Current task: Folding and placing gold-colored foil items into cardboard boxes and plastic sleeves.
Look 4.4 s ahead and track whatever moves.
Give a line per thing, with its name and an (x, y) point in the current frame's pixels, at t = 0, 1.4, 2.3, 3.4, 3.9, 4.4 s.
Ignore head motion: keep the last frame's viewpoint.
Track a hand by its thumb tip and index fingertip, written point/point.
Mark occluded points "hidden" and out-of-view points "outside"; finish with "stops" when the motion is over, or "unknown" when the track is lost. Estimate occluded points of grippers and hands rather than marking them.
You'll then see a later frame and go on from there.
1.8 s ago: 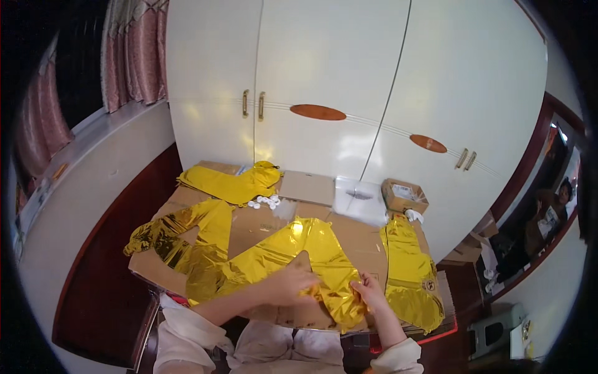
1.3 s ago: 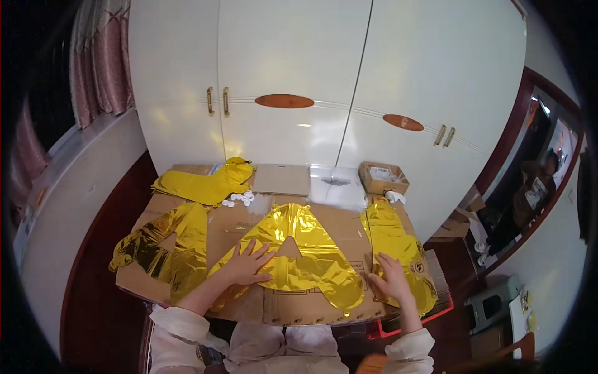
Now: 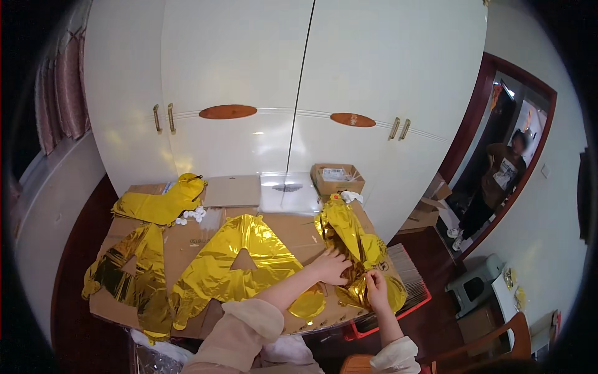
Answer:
gold foil balloon with red valve: (359, 249) (392, 237) (270, 279) (262, 282) stops
left hand: (345, 281)/(346, 265) (341, 236)/(336, 217) (235, 258)/(232, 246) (248, 282)/(248, 258) (241, 269)/(250, 251) (241, 273)/(247, 252)
right hand: (367, 275)/(366, 277) (449, 237)/(447, 237) (270, 325)/(268, 318) (294, 302)/(291, 278) stops

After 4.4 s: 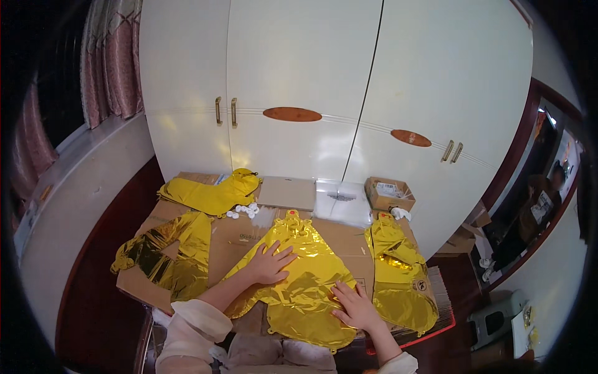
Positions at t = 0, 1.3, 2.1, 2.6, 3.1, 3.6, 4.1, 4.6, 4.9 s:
gold foil letter A balloon: (247, 271) (257, 268) (253, 287) stops
gold foil balloon with red valve: (305, 283) (304, 280) (304, 279) (304, 278) (303, 256) (302, 235) stops
left hand: (285, 273)/(294, 254) (253, 310)/(258, 284) (242, 259)/(244, 241) (269, 284)/(272, 261) unknown
right hand: (333, 312)/(335, 288) (347, 303)/(344, 291) (312, 297)/(309, 280) (298, 284)/(298, 262) unknown

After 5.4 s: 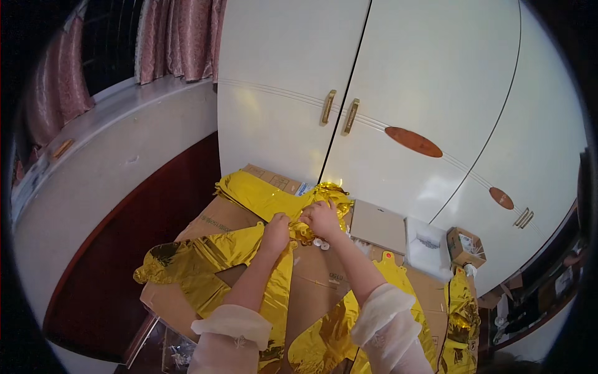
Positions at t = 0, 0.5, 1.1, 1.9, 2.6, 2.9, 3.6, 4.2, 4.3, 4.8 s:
curved gold foil letter balloon: (282, 205) (284, 205) (285, 204) (295, 195) (263, 125) (289, 119) (313, 318) (403, 329) (420, 324) (448, 306)
left hand: (286, 226)/(287, 221) (287, 221)/(285, 222) (288, 229)/(287, 219) (285, 216)/(283, 217) (239, 159)/(237, 152) (236, 163)/(239, 155) (271, 314)/(263, 310) (363, 315)/(345, 308) (372, 327)/(359, 314) (367, 327)/(362, 315)
right hand: (300, 220)/(304, 218) (304, 237)/(309, 227) (307, 220)/(310, 218) (307, 226)/(312, 225) (309, 224)/(313, 214) (304, 228)/(313, 208) (359, 305)/(360, 293) (457, 298)/(449, 291) (468, 291)/(462, 285) (518, 280)/(513, 278)

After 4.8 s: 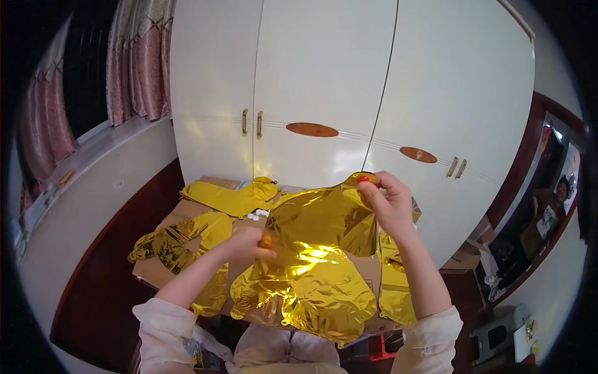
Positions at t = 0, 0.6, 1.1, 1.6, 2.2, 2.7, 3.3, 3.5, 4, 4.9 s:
curved gold foil letter balloon: (318, 223) (327, 261) (319, 278) (320, 278) (320, 283) (320, 283) (321, 283) (320, 288) stops
left hand: (274, 254)/(272, 248) (298, 235)/(305, 228) (290, 258)/(297, 253) (302, 275)/(305, 258) (302, 284)/(307, 260) stops
right hand: (359, 185)/(361, 188) (355, 315)/(351, 314) (331, 335)/(326, 332) (330, 337)/(326, 333) (328, 341)/(325, 332) (331, 342)/(327, 338) (334, 332)/(334, 322) (346, 281)/(348, 272) (343, 267)/(349, 264) (332, 280)/(333, 269)

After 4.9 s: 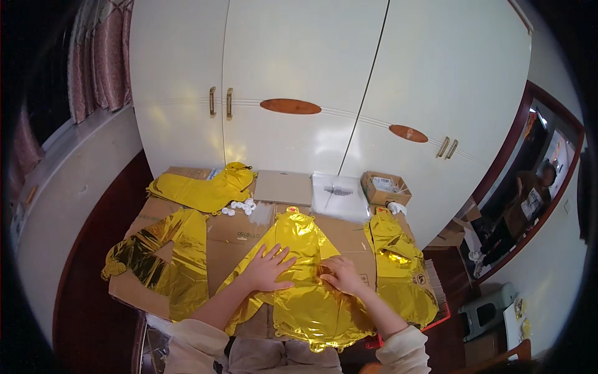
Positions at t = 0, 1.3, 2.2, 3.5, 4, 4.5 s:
left hand: (292, 285)/(293, 257) (303, 280)/(304, 261) (311, 280)/(317, 263) stops
right hand: (322, 276)/(322, 264) (316, 285)/(315, 252) (315, 282)/(317, 250) (345, 301)/(354, 283) (361, 334)/(360, 338) (359, 332)/(363, 330)

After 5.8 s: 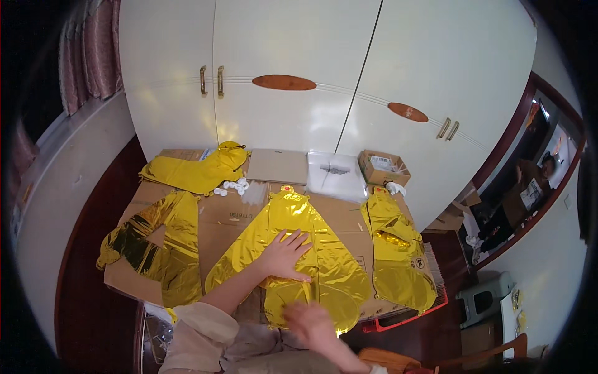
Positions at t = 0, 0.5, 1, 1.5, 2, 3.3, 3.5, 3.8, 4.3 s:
right hand: (291, 323)/(287, 310) (314, 298)/(315, 280) (315, 321)/(316, 279) (344, 325)/(361, 313) (326, 331)/(330, 327) (316, 308)/(316, 285) (316, 307)/(315, 281) (315, 308)/(313, 281) (316, 309)/(316, 290)

